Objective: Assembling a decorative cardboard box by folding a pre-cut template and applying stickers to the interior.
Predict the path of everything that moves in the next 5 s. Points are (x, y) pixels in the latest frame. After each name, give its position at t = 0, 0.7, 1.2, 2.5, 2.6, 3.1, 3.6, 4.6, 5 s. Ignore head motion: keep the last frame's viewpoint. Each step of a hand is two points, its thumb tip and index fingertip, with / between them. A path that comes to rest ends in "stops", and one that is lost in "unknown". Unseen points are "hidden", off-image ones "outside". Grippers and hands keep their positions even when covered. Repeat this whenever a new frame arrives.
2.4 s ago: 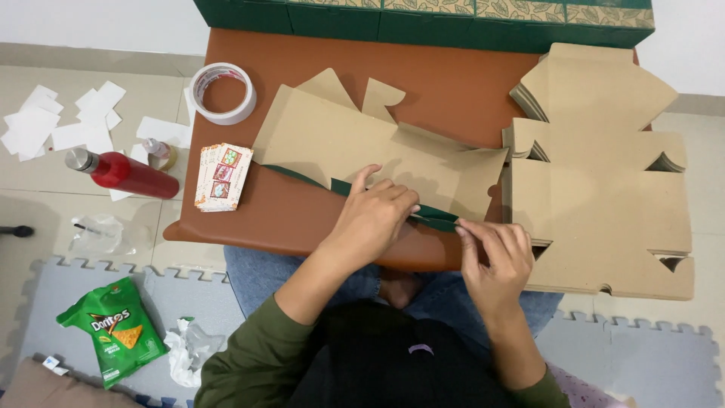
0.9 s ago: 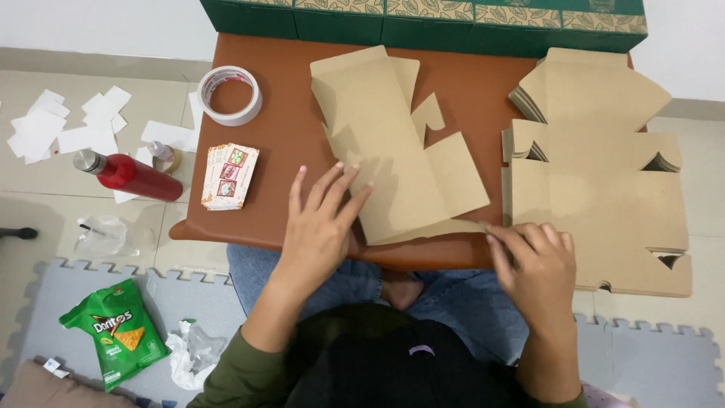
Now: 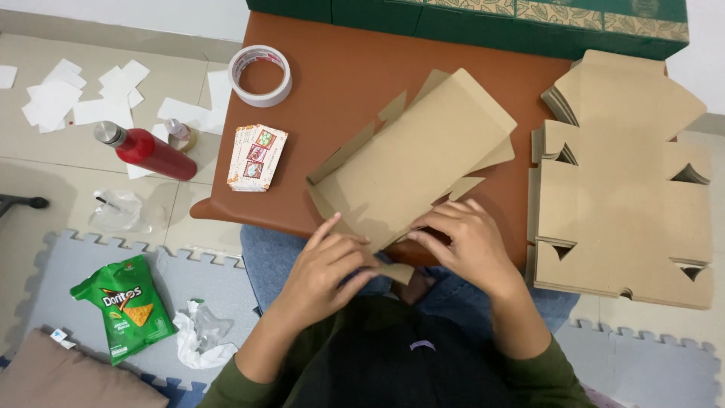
green and kraft cardboard box: (406, 164) (413, 155) (417, 156) (421, 156) (425, 153) (427, 148) (421, 145) stops
left hand: (376, 271)/(374, 268) (365, 224)/(364, 226) (380, 217)/(377, 218) (392, 212)/(391, 212) (392, 212)/(393, 214) (394, 218)/(392, 222) (348, 203)/(354, 178) (389, 192)/(390, 190) (401, 193)/(403, 193)
right hand: (415, 233)/(416, 231) (401, 220)/(398, 216) (413, 213)/(398, 214) (437, 204)/(427, 202) (437, 200)/(425, 200) (426, 205)/(410, 214) (442, 194)/(427, 202) (441, 216)/(432, 212) (442, 217)/(433, 214)

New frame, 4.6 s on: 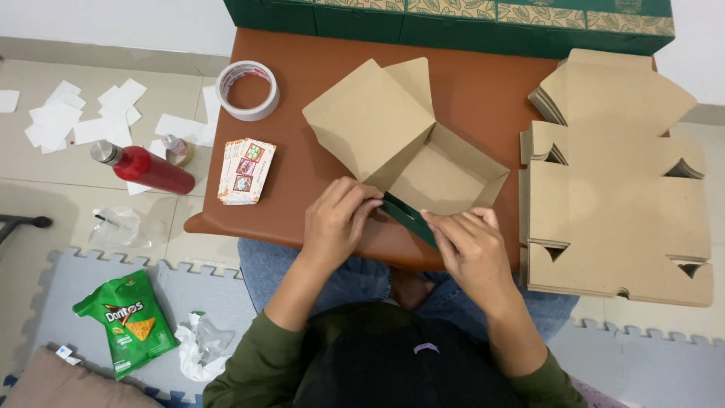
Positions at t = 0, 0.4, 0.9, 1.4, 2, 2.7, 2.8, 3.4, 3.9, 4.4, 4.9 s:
green and kraft cardboard box: (408, 153) (407, 154) (414, 153) (420, 157) (427, 142) stops
printed sticker card: (248, 170) (248, 170) (248, 170) (248, 170) (249, 160) (245, 162) (246, 163) (244, 163) (249, 166) (323, 177) (425, 188)
left hand: (379, 199)/(379, 197) (390, 200)/(392, 200) (397, 202)/(398, 210) (417, 250)/(411, 242) (280, 173)/(256, 153) (249, 180)/(244, 168) (245, 178)/(243, 172) (233, 174)/(234, 175) (252, 177)/(245, 190) (314, 185)/(318, 186) (412, 187)/(409, 189)
right hand: (431, 221)/(422, 217) (432, 222)/(423, 219) (414, 236)/(411, 227) (454, 246)/(468, 212) (451, 223)/(438, 212) (448, 223)/(435, 213) (449, 224)/(436, 214) (450, 224)/(435, 216) (448, 225)/(434, 216) (434, 230)/(439, 205) (452, 194)/(440, 194)

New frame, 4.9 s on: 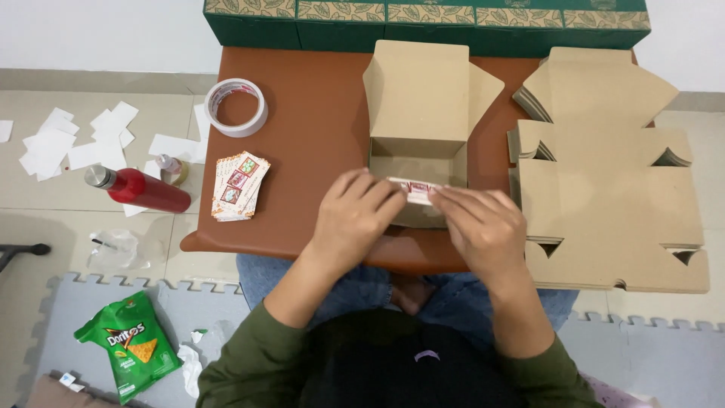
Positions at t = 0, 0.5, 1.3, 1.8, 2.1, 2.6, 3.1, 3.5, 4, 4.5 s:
green and kraft cardboard box: (419, 147) (419, 147) (424, 145) (422, 154) (421, 177) stops
printed sticker card: (416, 192) (415, 174) (411, 175) (411, 175) (411, 175) hidden hidden hidden hidden hidden
left hand: (404, 192)/(401, 194) (391, 174)/(393, 186) (403, 145)/(403, 143) (365, 124)/(340, 70) (367, 155)/(366, 105) (350, 185)/(367, 145) (355, 206)/(372, 155) (361, 199)/(376, 154) (356, 208)/(356, 163) (372, 204)/(372, 195)
right hand: (444, 196)/(432, 197) (422, 167)/(430, 180) (470, 105)/(479, 95) (496, 149)/(516, 94) (487, 159)/(474, 136) (475, 197)/(459, 165) (465, 205)/(467, 168) (464, 209)/(464, 172) (485, 215)/(483, 186) (462, 214)/(461, 202)

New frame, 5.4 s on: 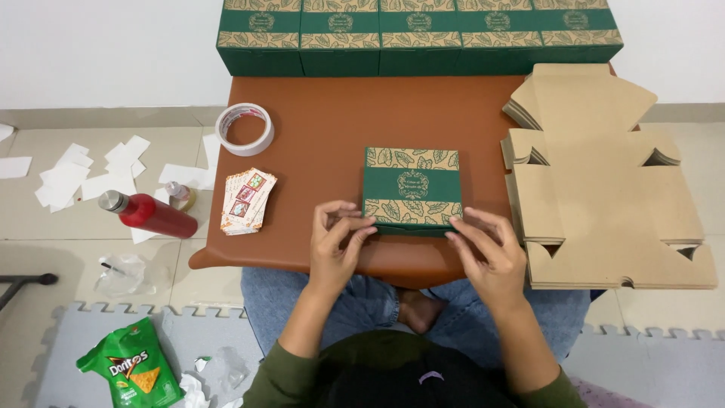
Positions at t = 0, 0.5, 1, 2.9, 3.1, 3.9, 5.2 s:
green and kraft cardboard box: (412, 190) (384, 154) (291, 20) (276, 12) stops
left hand: (373, 226)/(374, 219) (338, 194)/(342, 177) (255, 47)/(253, 30) unknown
right hand: (450, 230)/(450, 220) (428, 191)/(428, 174) (333, 45)/(326, 27) (417, 256)/(422, 220) (418, 256)/(422, 221) (546, 281)/(558, 250) (564, 289)/(570, 253)

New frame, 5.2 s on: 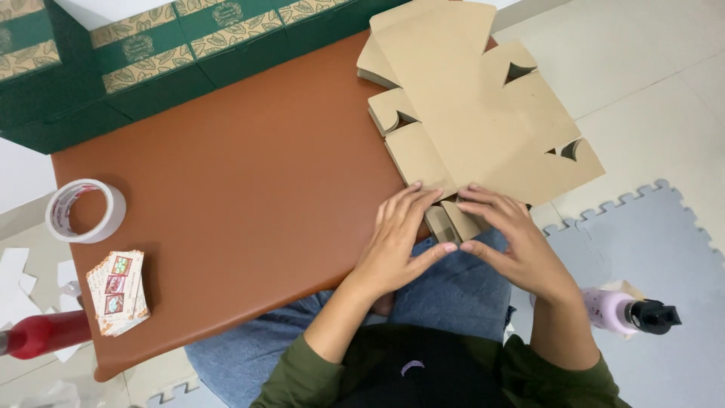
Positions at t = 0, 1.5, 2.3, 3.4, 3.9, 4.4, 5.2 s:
green and kraft box template: (473, 113) (476, 116) (476, 116) (437, 105) (313, 194) (267, 204) (284, 189)
left hand: (455, 249)/(442, 188) (450, 245)/(447, 198) (462, 255)/(458, 228) (456, 259)/(457, 235) (296, 303)/(292, 283) (238, 296)/(227, 284) (236, 261)/(234, 233)
right hand: (458, 244)/(453, 204) (472, 236)/(458, 200) (483, 210)/(474, 198) (503, 190)/(496, 179) (304, 299)/(295, 287) (371, 240)/(363, 235) (292, 292)/(285, 237)

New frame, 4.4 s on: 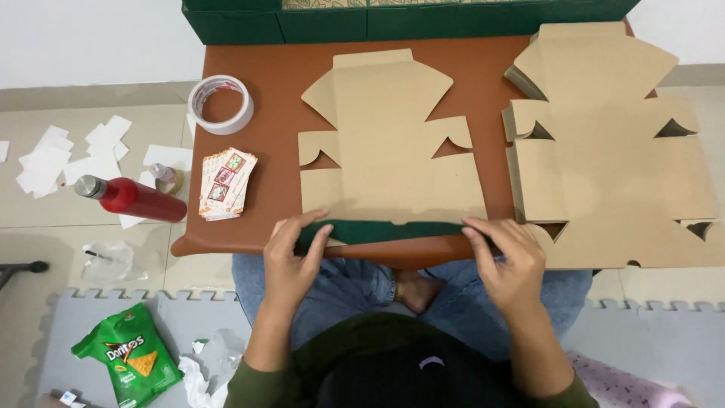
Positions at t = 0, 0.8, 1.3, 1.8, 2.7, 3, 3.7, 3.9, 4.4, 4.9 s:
green and kraft box template: (387, 159) (398, 153) (397, 152) (401, 152) (399, 168) (398, 204) (394, 174) stops
left hand: (327, 228)/(326, 213) (333, 199)/(341, 174) (328, 201)/(339, 176) (332, 202)/(342, 173) (354, 279)/(354, 208) (297, 279)/(335, 253) (339, 192)/(314, 182) (327, 187)/(308, 164) stops
right hand: (468, 227)/(463, 219) (365, 247)/(380, 196) (404, 242)/(421, 195) (344, 252)/(362, 199) (431, 266)/(458, 204) (492, 285)/(469, 255) (460, 179)/(470, 152) (408, 205)/(428, 165) (359, 236)/(369, 188) (410, 225)/(433, 182)

